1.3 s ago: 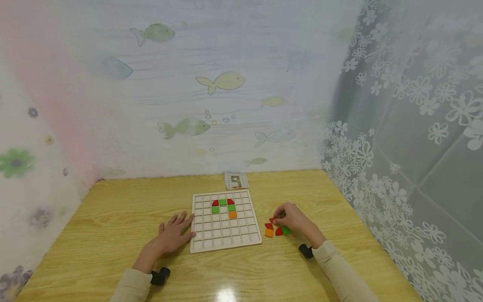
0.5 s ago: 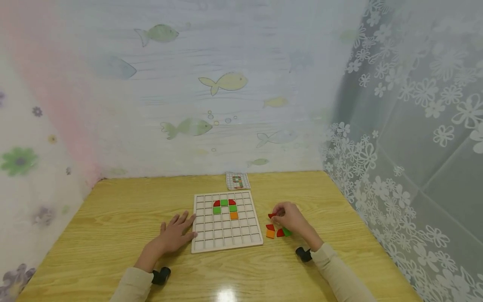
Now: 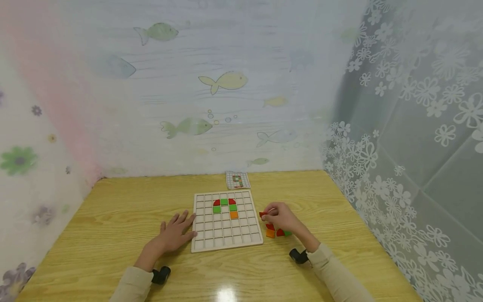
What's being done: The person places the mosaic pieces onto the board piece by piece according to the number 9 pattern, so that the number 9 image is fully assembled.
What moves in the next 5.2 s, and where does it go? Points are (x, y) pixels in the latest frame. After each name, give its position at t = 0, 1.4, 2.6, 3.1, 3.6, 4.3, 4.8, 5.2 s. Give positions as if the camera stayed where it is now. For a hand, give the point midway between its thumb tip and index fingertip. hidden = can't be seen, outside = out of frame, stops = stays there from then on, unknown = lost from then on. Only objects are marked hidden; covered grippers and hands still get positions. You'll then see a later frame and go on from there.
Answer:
red quarter-circle mosaic piece: (263, 215) (234, 231) (224, 218) (222, 218) (219, 216) stops
right hand: (261, 216) (234, 232) (222, 216) (220, 218) (218, 215) stops

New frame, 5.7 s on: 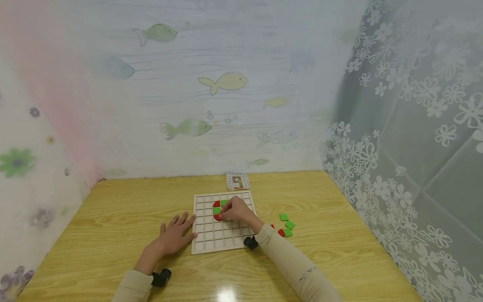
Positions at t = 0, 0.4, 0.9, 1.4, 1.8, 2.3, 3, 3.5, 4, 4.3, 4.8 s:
right hand: (219, 215) (220, 210) (227, 204) (254, 205) (276, 211) (284, 216) (283, 216) (283, 216) (286, 218) (285, 217) (285, 213)

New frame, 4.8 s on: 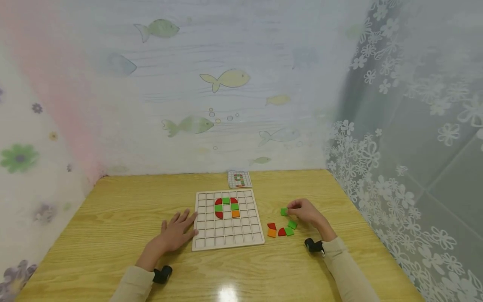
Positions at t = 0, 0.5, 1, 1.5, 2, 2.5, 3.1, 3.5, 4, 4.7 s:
green square mosaic piece: (285, 211) (282, 209) (275, 213) (270, 214) (260, 218) (254, 218) (245, 219) (237, 222) (234, 215) (230, 213)
right hand: (284, 211) (282, 209) (274, 211) (269, 213) (261, 217) (254, 217) (244, 216) (235, 220) (234, 213) (230, 212)

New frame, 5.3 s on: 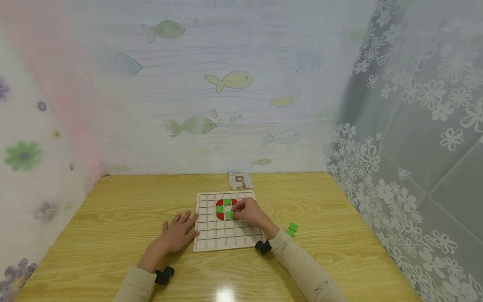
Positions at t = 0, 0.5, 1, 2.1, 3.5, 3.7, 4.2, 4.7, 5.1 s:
right hand: (230, 214) (229, 215) (229, 214) (229, 216) (238, 208) (246, 209) (267, 213) (289, 225) (292, 228)

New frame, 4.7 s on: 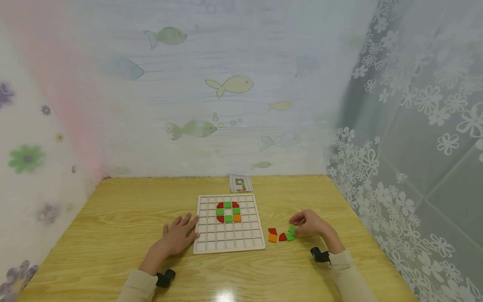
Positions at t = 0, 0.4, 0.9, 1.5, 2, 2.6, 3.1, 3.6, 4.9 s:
green square mosaic piece: (292, 229) (292, 229) (293, 229) (292, 230) (293, 227) (292, 226) (286, 227) (275, 229) (248, 237)
right hand: (289, 228) (291, 230) (291, 231) (292, 231) (293, 229) (291, 225) (285, 225) (275, 227) (248, 234)

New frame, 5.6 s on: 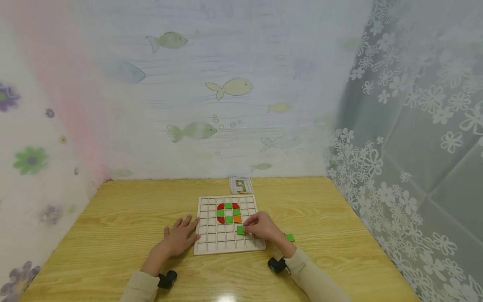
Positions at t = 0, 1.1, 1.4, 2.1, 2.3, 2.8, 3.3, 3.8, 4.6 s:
right hand: (241, 228) (239, 224) (239, 224) (239, 225) (239, 225) (239, 226) (239, 227) (239, 226) (266, 226)

